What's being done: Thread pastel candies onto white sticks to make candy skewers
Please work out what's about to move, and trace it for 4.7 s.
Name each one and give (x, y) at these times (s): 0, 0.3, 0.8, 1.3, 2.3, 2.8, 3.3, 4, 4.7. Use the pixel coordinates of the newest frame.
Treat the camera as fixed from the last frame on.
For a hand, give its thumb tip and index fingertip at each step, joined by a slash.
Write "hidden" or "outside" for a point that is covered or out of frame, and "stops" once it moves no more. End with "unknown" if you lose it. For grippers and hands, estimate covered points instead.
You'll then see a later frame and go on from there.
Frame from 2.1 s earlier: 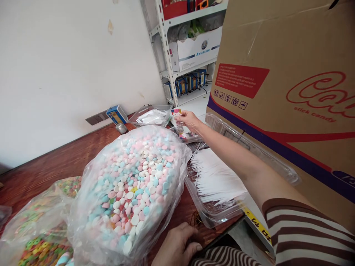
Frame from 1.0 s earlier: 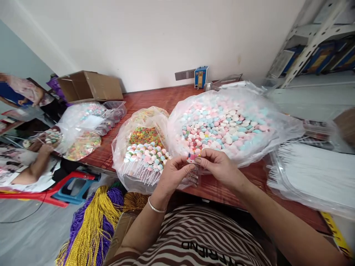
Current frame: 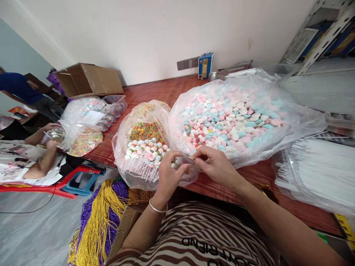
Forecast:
clear printed candy wrapper: (186, 160) (180, 151) (159, 162) (157, 160) (167, 164) (165, 166) (143, 171) (119, 171) (133, 164)
pastel candy skewer on a white stick: hidden hidden hidden hidden hidden hidden hidden (150, 158) (166, 161)
left hand: (188, 164)/(182, 162) (189, 173)/(188, 161) (172, 158)/(171, 157) (170, 157)/(172, 161) (171, 159)/(171, 160) (163, 155)/(165, 162) (141, 164)/(143, 168) (118, 164)/(123, 169) (136, 154)/(140, 162)
right hand: (193, 159)/(194, 162) (187, 149)/(192, 157) (174, 161)/(177, 165) (173, 162)/(178, 167) (171, 160)/(176, 166) (170, 166)/(170, 163) (154, 171)/(149, 168) (153, 161)/(146, 158) (175, 162)/(170, 159)

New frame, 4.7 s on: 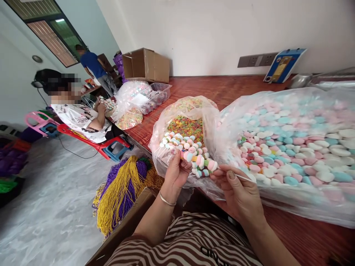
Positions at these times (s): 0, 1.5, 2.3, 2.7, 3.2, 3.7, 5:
clear printed candy wrapper: (173, 154) (195, 138) (199, 140) (207, 140) (219, 136) (221, 136) (215, 139)
pastel candy skewer on a white stick: (215, 167) (214, 168) (222, 170) (225, 171) (231, 170) (231, 168) (235, 172)
left hand: (179, 146)/(180, 155) (201, 146)/(208, 147) (210, 137)/(214, 136) (208, 134)/(223, 139) (225, 140)/(224, 135) (230, 142)/(225, 145) (219, 137)/(230, 146)
right hand: (227, 173)/(221, 168) (225, 185)/(212, 182) (231, 186)/(230, 172) (236, 186)/(224, 183) (238, 186)/(224, 182) (238, 184)/(230, 174) (246, 184)/(230, 186)

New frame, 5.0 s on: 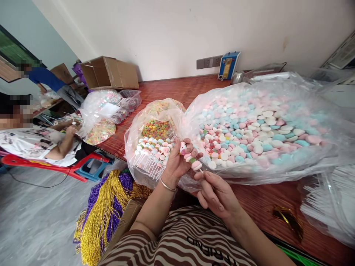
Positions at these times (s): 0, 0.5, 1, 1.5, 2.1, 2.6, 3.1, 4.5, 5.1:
clear printed candy wrapper: (176, 139) (174, 140) (174, 140) (177, 138) (175, 142) (176, 141) (179, 141) (171, 145) (176, 146)
left hand: (179, 136)/(188, 142) (183, 136)/(191, 148) (184, 138)/(189, 146) (186, 142)/(193, 150) (185, 141)/(185, 141) (183, 139)/(187, 146) (187, 141)/(191, 142) (181, 141)/(182, 147) (184, 142)/(184, 148)
right hand: (203, 173)/(192, 178) (204, 173)/(191, 174) (205, 176)/(200, 165) (201, 174)/(191, 173) (206, 173)/(202, 170) (203, 170)/(196, 177) (203, 173)/(200, 171) (203, 177)/(201, 174) (199, 176)/(198, 176)

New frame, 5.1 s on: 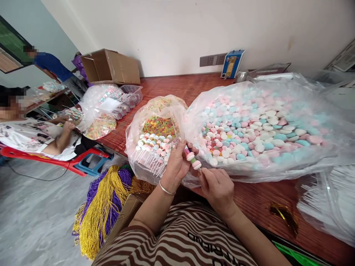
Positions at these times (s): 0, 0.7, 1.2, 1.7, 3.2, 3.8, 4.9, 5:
clear printed candy wrapper: (179, 142) (181, 139) (181, 142) (184, 142) (180, 142) (179, 132) (200, 134) (203, 134)
left hand: (186, 138)/(186, 144) (193, 140)/(196, 145) (191, 139)/(187, 133) (190, 138)/(193, 142) (186, 140)/(193, 144) (183, 139)/(187, 143) (194, 144)/(201, 152) (197, 145)/(202, 155)
right hand: (201, 172)/(199, 172) (203, 169)/(202, 175) (206, 168)/(203, 166) (205, 167)/(201, 175) (205, 166)/(200, 171) (202, 172)/(198, 173) (206, 156)/(206, 159) (206, 156)/(206, 159)

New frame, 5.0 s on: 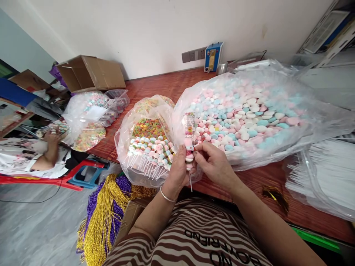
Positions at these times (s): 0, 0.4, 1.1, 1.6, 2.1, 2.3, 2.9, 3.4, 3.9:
clear printed candy wrapper: (189, 132) (186, 132) (189, 133) (172, 141) (173, 141) (166, 140) (169, 140) (166, 136) (170, 135)
pastel candy skewer on a white stick: (189, 163) (186, 162) (190, 163) (190, 158) (185, 160) (187, 158) (184, 159) (187, 158) (188, 154)
left hand: (183, 143)/(192, 151) (181, 140)/(191, 151) (184, 142)/(188, 147) (168, 134)/(173, 136) (169, 133)/(174, 141) (172, 134)/(174, 142) (169, 134)/(174, 141) (167, 135)/(178, 142) (164, 129)/(174, 126)
right hand: (194, 153)/(195, 156) (196, 155)/(195, 153) (195, 158)/(191, 159) (199, 169)/(196, 164) (192, 166)/(189, 175) (193, 167)/(191, 168) (189, 166)/(186, 172) (196, 171)/(195, 176) (201, 169)/(198, 174)

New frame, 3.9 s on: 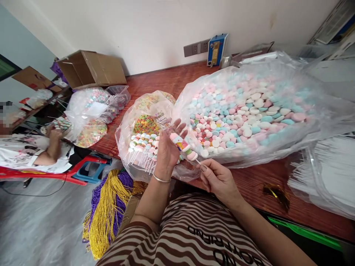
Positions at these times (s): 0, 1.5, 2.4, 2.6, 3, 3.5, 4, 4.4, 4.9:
clear printed candy wrapper: (170, 131) (179, 137) (182, 128) (185, 127) (187, 129) (188, 128) (170, 131) stops
pastel candy skewer on a white stick: (187, 151) (188, 152) (190, 139) (191, 138) (192, 141) (192, 140) (177, 141) stops
left hand: (163, 125)/(174, 122) (181, 127)/(186, 132) (193, 145)/(192, 137) (194, 143)/(189, 137) (189, 141)/(187, 141) (185, 144)/(188, 140) (174, 146)/(178, 146) (179, 147)/(173, 142) (173, 142)/(172, 140)
right hand: (201, 165)/(198, 171) (196, 163)/(193, 163) (201, 159)/(197, 166) (200, 159)/(195, 164) (197, 161)/(195, 165) (196, 159)/(191, 163) (184, 157)/(183, 164) (186, 157)/(185, 162) (187, 158)/(185, 161)

